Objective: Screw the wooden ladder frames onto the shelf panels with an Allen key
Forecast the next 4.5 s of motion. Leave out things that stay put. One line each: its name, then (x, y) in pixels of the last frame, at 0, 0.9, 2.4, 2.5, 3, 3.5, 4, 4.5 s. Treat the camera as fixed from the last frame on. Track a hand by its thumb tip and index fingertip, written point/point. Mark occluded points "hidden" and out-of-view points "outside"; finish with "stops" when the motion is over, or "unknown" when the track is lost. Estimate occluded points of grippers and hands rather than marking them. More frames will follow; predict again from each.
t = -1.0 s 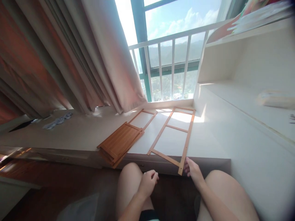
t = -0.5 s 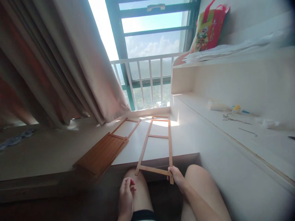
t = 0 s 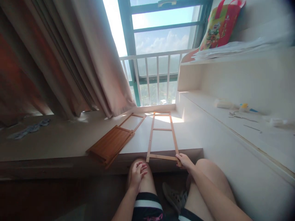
wooden ladder frame: (163, 134) (163, 134) (167, 124) (167, 124) (167, 124) (171, 121) (175, 118) (174, 118)
wooden shelf panel: (110, 143) (115, 141) (150, 139) (150, 139) (149, 135) (151, 134) (150, 130) (153, 129)
left hand: (141, 165)/(141, 164) (119, 153)/(118, 148) (135, 136)/(135, 137) (135, 135)/(135, 136) (147, 134)/(147, 134) (153, 132)/(153, 132) (166, 132)/(164, 131) (168, 129)/(166, 129)
right hand: (175, 155)/(177, 157) (174, 151)/(173, 154) (176, 128)/(170, 128) (176, 128)/(170, 128) (173, 127)/(169, 126) unknown

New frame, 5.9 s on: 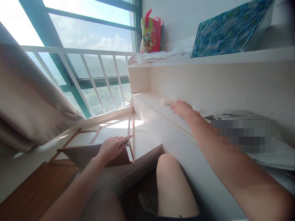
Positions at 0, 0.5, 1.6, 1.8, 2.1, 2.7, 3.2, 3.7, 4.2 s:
wooden ladder frame: (131, 128) (131, 129) (133, 128) (134, 126) (134, 124) stops
wooden shelf panel: (97, 156) (97, 156) (101, 153) (105, 150) (108, 146) (109, 145) (108, 149) stops
right hand: (174, 111)/(170, 110) (174, 113)/(173, 113) (137, 137)/(138, 136) (134, 136)/(134, 136) (136, 140)/(135, 138) (133, 140)/(132, 138) (133, 140)/(132, 138) stops

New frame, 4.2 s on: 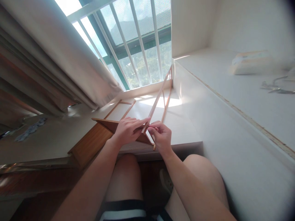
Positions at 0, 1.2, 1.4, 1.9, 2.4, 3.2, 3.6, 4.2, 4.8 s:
left hand: (141, 129)/(150, 118) (139, 130)/(146, 121) (139, 131)/(146, 121) (143, 130)/(149, 121) (142, 129)/(147, 120) (141, 129)/(148, 122) (140, 130)/(149, 121) (145, 138)/(148, 120) (145, 136)/(149, 119)

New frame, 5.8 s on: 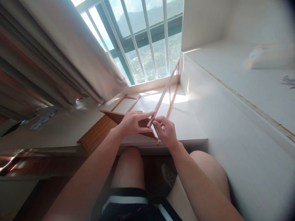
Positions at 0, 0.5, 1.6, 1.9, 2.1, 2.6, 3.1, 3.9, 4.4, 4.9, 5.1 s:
wooden ladder frame: (168, 98) (168, 98) (168, 99) (168, 98) (167, 98) (167, 98) (167, 99) (156, 104) (153, 102) stops
wooden shelf panel: (127, 123) (127, 124) (127, 123) (128, 123) (127, 123) (127, 123) (127, 123) (116, 120) (116, 119) stops
metal Allen key: hidden hidden hidden hidden hidden hidden hidden outside outside (279, 99) (164, 118)
right hand: (155, 123)/(154, 124) (155, 123)/(155, 123) (156, 122)/(155, 123) (155, 123)/(154, 125) (154, 123)/(154, 125) (156, 122)/(155, 124) (161, 120)/(159, 129) (208, 145)/(206, 154) outside (273, 105)/(269, 99) (175, 121)/(171, 118)

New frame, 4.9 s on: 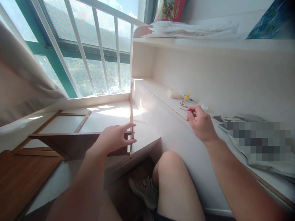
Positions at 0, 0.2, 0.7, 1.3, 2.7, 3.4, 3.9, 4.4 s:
metal Allen key: (190, 111) (154, 127) (141, 133) stops
right hand: (188, 113)/(186, 111) (159, 128)/(155, 127) (145, 134)/(143, 134) (144, 133)/(142, 133) (146, 134)/(142, 132) (146, 131)/(142, 133) (145, 129)/(142, 132) (144, 130)/(144, 129)

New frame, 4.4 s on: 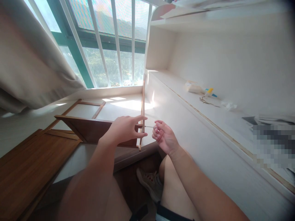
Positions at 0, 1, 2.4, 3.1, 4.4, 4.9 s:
wooden ladder frame: (143, 109) (142, 110) (144, 109) (144, 109) (149, 107) (149, 107)
wooden shelf panel: (98, 130) (97, 131) (98, 130) (103, 129) (112, 127) (111, 127)
right hand: (157, 124)/(157, 123) (158, 126)/(156, 128) (159, 125)/(161, 124) (158, 130)/(159, 128) stops

